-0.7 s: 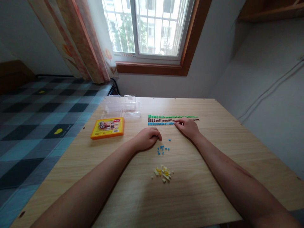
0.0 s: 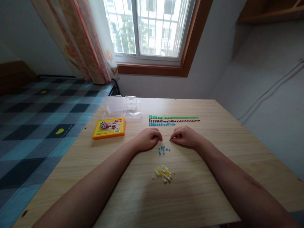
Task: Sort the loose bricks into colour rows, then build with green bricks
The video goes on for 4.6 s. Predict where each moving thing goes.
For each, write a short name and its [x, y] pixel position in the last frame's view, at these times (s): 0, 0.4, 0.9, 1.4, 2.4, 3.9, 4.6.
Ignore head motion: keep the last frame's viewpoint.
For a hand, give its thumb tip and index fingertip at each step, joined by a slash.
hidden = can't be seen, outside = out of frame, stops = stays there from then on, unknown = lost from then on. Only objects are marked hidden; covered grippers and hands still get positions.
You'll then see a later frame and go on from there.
small blue brick: [171, 141] [177, 124] stops
left hand: [157, 139]/[162, 142] [157, 138]/[162, 142] [157, 138]/[162, 142] [157, 138]/[162, 142] [157, 138]/[162, 142] [161, 146]/[162, 146] [159, 143]/[162, 145]
right hand: [172, 140]/[170, 142] [179, 124]/[177, 125] [178, 124]/[176, 124] [178, 124]/[176, 124] [177, 124]/[176, 124] [166, 147]/[163, 149] [170, 139]/[168, 141]

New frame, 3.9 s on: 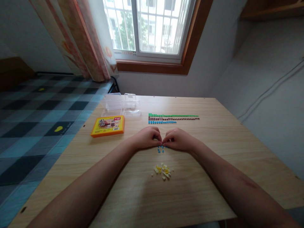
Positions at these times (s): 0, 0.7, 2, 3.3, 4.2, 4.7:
right hand: [165, 145]/[162, 147] [169, 137]/[167, 139] [171, 147]/[168, 147] [168, 145]/[166, 145] [167, 142]/[165, 144] [168, 147]/[164, 150]

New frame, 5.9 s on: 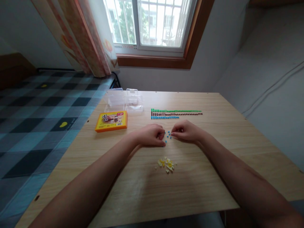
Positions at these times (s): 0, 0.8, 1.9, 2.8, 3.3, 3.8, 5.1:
small blue brick: [171, 134] [173, 127] [178, 123] [180, 117] stops
left hand: [163, 145]/[158, 141] [160, 135]/[159, 135] [159, 132]/[160, 134] [158, 128]/[160, 129] [159, 130]/[160, 131] stops
right hand: [172, 135]/[173, 137] [173, 127]/[174, 131] [178, 124]/[178, 126] [183, 118]/[180, 118] [181, 118]/[179, 119] [181, 118]/[179, 119] [175, 132]/[173, 134]

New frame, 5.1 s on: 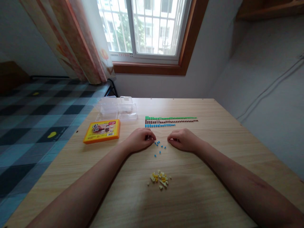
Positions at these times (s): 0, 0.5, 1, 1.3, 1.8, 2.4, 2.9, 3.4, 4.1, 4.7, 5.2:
small blue brick: [168, 141] [180, 130] [180, 130] [179, 128] [177, 125] stops
small blue brick: [165, 148] [165, 148] [165, 148] [165, 148] [165, 148] [165, 148] [165, 147] [176, 133] [178, 125] stops
right hand: [171, 141]/[169, 143] [184, 128]/[181, 129] [183, 129]/[181, 130] [181, 128]/[179, 130] [178, 125]/[176, 126] [180, 124]/[177, 123] [167, 149]/[166, 150] [179, 133]/[177, 136] [180, 126]/[178, 127] [180, 125]/[177, 126] [169, 138]/[164, 138]

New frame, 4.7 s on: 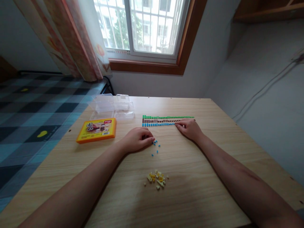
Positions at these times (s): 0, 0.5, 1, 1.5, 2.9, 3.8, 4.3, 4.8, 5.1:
small blue brick: [159, 146] [159, 146] [159, 146] [159, 146] [159, 145] [169, 139] [179, 128] [179, 124] [178, 124]
small blue brick: [156, 141] [156, 141] [158, 140] [177, 124] stops
right hand: [177, 125]/[174, 125] [166, 138]/[161, 138] [163, 143]/[159, 144] [179, 125]/[177, 126] [162, 147]/[159, 148] [171, 140]/[169, 142] [180, 128]/[179, 130] [181, 124]/[179, 126] [180, 123]/[178, 125]

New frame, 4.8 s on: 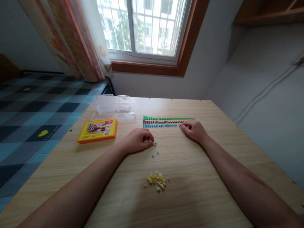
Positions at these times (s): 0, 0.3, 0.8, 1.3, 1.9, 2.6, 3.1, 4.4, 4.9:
small blue brick: [155, 143] [155, 143] [155, 143] [155, 143] [155, 143] [173, 132] [179, 126] stops
right hand: [181, 126]/[180, 127] [180, 125]/[179, 126] [180, 124]/[178, 126] [179, 125]/[177, 126] [164, 144]/[158, 144] [175, 133]/[173, 136] [181, 126]/[179, 126] [181, 126]/[178, 126] [170, 138]/[165, 139]

